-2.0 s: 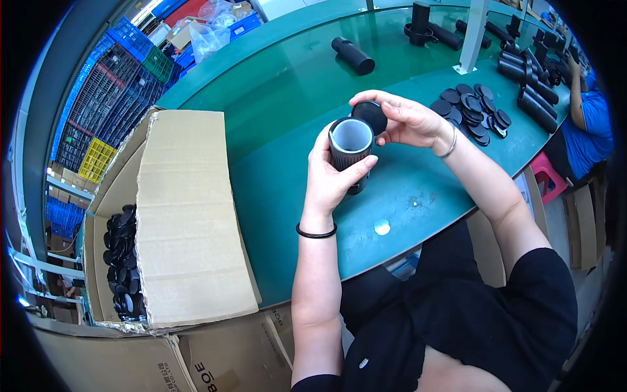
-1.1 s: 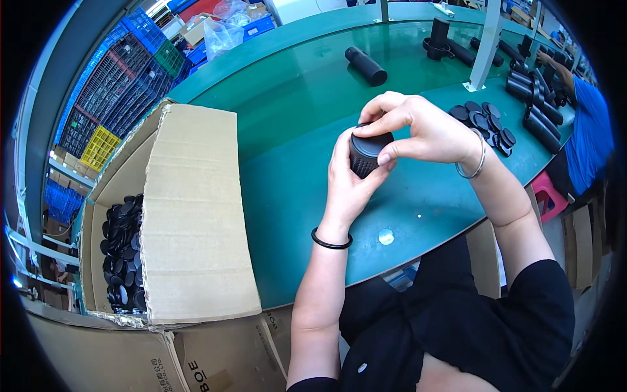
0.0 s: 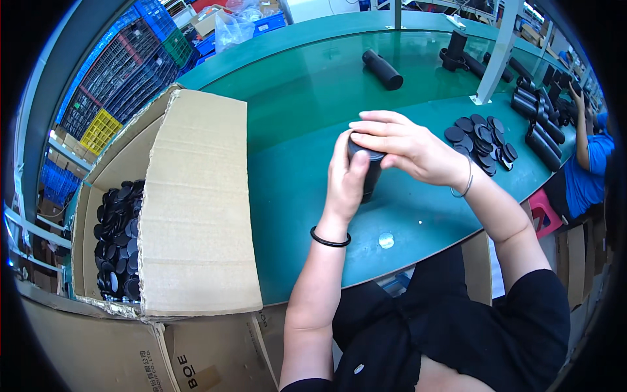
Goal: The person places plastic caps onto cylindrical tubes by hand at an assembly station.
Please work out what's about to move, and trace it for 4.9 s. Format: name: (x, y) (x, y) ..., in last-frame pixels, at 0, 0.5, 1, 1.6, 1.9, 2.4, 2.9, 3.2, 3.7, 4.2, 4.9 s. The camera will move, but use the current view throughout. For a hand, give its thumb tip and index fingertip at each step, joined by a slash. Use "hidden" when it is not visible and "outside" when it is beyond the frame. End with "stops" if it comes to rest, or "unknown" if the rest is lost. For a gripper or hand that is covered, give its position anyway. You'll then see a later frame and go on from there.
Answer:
black cylindrical tube: (368, 172) (378, 172) (404, 156) (344, 65) (336, 68) (367, 75) stops
round black cap: (366, 145) (376, 148) (384, 136) (340, 78) (353, 82) (374, 90) stops
black cylindrical tube: hidden (212, 84) (212, 84) (212, 84) (212, 84) (233, 79) (386, 118) (432, 154) (432, 145) (432, 149) (384, 157)
round black cap: hidden hidden hidden hidden hidden hidden hidden hidden (458, 156) (446, 151) (389, 133)
left hand: (370, 153)/(365, 130) (353, 142)/(361, 129) (345, 142)/(342, 128) (330, 150)/(313, 138) (331, 155)/(319, 145) (331, 156)/(315, 146) (361, 148)/(324, 118) (384, 179)/(357, 126) (369, 161)/(342, 128) (379, 172)/(354, 132) (397, 170)/(373, 133)
right hand: (379, 168)/(357, 142) (362, 121)/(342, 123) (359, 178)/(338, 136) (336, 97)/(322, 79) (335, 99)/(318, 88) (232, 92)/(226, 86) (363, 126)/(362, 118) (401, 155)/(390, 144) (465, 171)/(467, 145) (452, 169)/(448, 140) (400, 157)/(379, 117)

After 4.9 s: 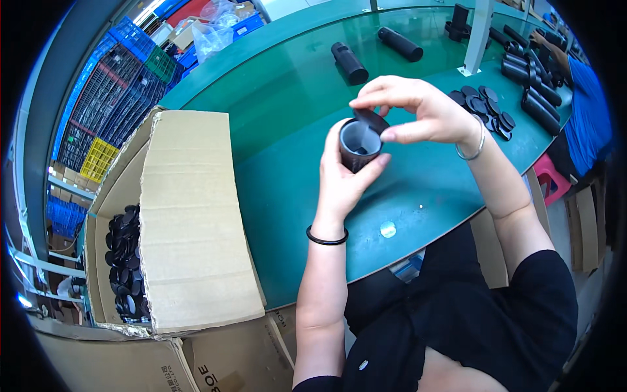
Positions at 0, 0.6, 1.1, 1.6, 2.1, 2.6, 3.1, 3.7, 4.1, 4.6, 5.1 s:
black cylindrical tube: (359, 149) (361, 155) (359, 157) (359, 154) (357, 160) (354, 166) (359, 160) (353, 156) (358, 156) (365, 160) (317, 65)
round black cap: (371, 120) (369, 133) (366, 134) (365, 131) (366, 130) (353, 132) (352, 134) (341, 129) (350, 128) (384, 137) hidden
right hand: (387, 143)/(358, 105) (386, 159)/(355, 132) (386, 158)/(356, 136) (378, 155)/(349, 128) (378, 155)/(351, 129) (369, 159)/(341, 135) (358, 114)/(335, 108) (330, 115)/(318, 120) (359, 121)/(335, 119) (386, 147)/(372, 133) (330, 84)/(320, 73)

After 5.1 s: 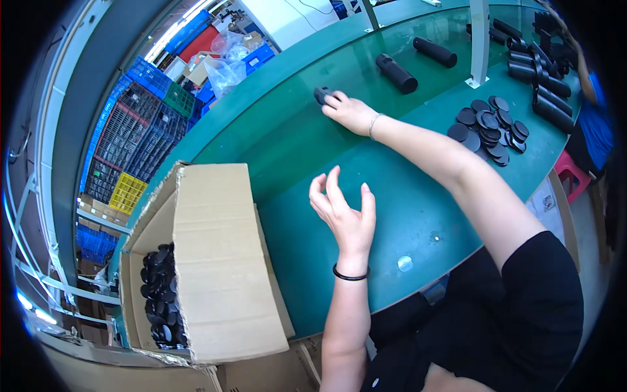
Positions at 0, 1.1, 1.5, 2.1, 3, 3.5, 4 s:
black cylindrical tube: (327, 100) (345, 95) stops
black cylinder with ring base: hidden hidden hidden hidden (518, 341) (529, 277) (475, 236)
left hand: (364, 187)/(335, 169) (332, 208)/(324, 202) (343, 190)/(342, 185) (524, 242)/(529, 238) (522, 344)/(526, 334) (543, 284)/(540, 272) (508, 230)/(493, 228)
right hand: (341, 119)/(330, 110) (278, 172)/(275, 172) (465, 205)/(459, 201) (492, 367)/(493, 366) (514, 364)/(515, 363) (520, 361)/(525, 359) (522, 354)/(521, 358)

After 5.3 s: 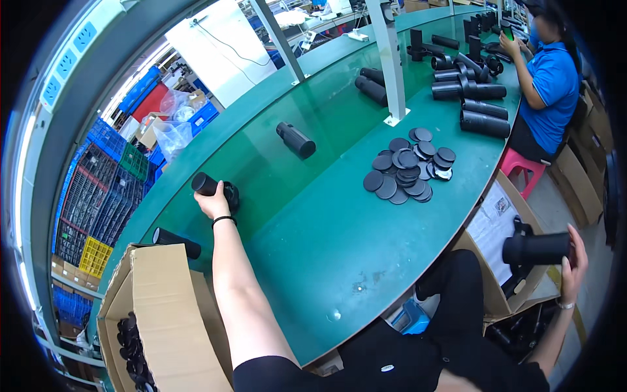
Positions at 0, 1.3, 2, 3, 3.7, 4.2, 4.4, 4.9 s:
black cylinder with ring base: (536, 249) (328, 171) (316, 175) stops
black cylindrical tube: (177, 242) (177, 242) (186, 233) (276, 265) (283, 274) (286, 270) (289, 267) (303, 268)
round black cap: hidden hidden hidden hidden (374, 198) (339, 221) (322, 229) (298, 255)
left hand: (220, 182)/(201, 189) (235, 350)/(252, 348) (255, 249)/(260, 250) (264, 250)/(256, 234) (300, 269)/(279, 240) (310, 266)/(283, 242) (315, 263)/(285, 240) (327, 257)/(295, 238)
right hand: (565, 258)/(571, 228) (328, 152)/(320, 127) (183, 230)/(170, 220) (377, 173)/(375, 159) (377, 212)/(355, 184) (359, 220)/(323, 202) (335, 243)/(309, 207) (317, 272)/(283, 255)

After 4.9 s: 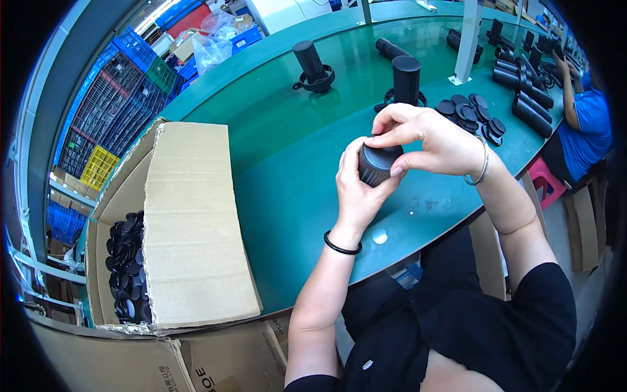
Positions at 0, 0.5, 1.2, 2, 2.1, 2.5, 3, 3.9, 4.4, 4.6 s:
black cylindrical tube: (375, 171) (376, 171) (353, 181) (327, 113) (299, 92) (265, 89) (291, 92) stops
round black cap: (382, 151) (384, 151) (352, 158) (320, 112) (291, 105) (294, 105) stops
black cylindrical tube: hidden hidden hidden (188, 119) (188, 119) (188, 119) (199, 115) (372, 156) (368, 164) (373, 166)
round black cap: hidden hidden hidden hidden hidden hidden hidden hidden (457, 139) (432, 140)
left hand: (397, 170)/(370, 141) (400, 170)/(371, 140) (351, 162)/(353, 140) (285, 154)/(291, 149) (285, 157)/(283, 156) (310, 159)/(300, 154) (300, 161)/(284, 157) (369, 161)/(330, 131) (349, 157)/(322, 133) (365, 168)/(335, 139)
right hand: (397, 175)/(369, 145) (403, 177)/(373, 151) (362, 159)/(345, 144) (323, 134)/(305, 103) (298, 118)/(280, 98) (276, 121)/(262, 115) (209, 131)/(197, 128) (402, 140)/(397, 129) (454, 149)/(443, 125) (449, 144)/(420, 127)

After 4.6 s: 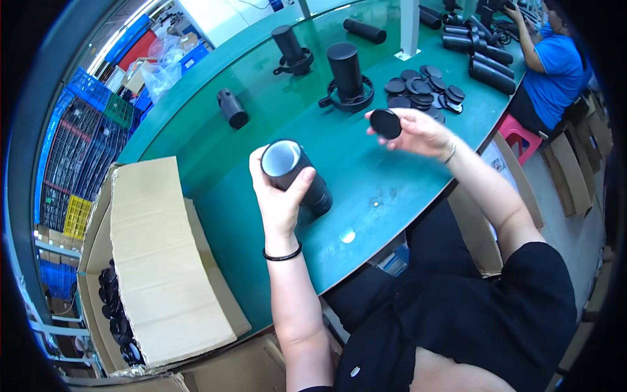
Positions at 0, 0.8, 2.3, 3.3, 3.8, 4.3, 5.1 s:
black cylindrical tube: (297, 178) (302, 175) (315, 173) (312, 170) (303, 178) (284, 194) (276, 192)
round black cap: (385, 123) (349, 128) (327, 150) (322, 147) (312, 153) (298, 160) (290, 160)
left hand: (315, 170)/(279, 146) (338, 176)/(304, 140) (357, 169)/(318, 127) (354, 165)/(315, 126) (346, 170)/(310, 131) (304, 163)/(297, 136) (268, 160)/(279, 140)
right hand: (403, 124)/(370, 111) (367, 112)/(333, 99) (361, 178)/(320, 152) (359, 173)/(315, 149) (344, 179)/(305, 158) (308, 153)/(284, 141) (300, 171)/(277, 147)

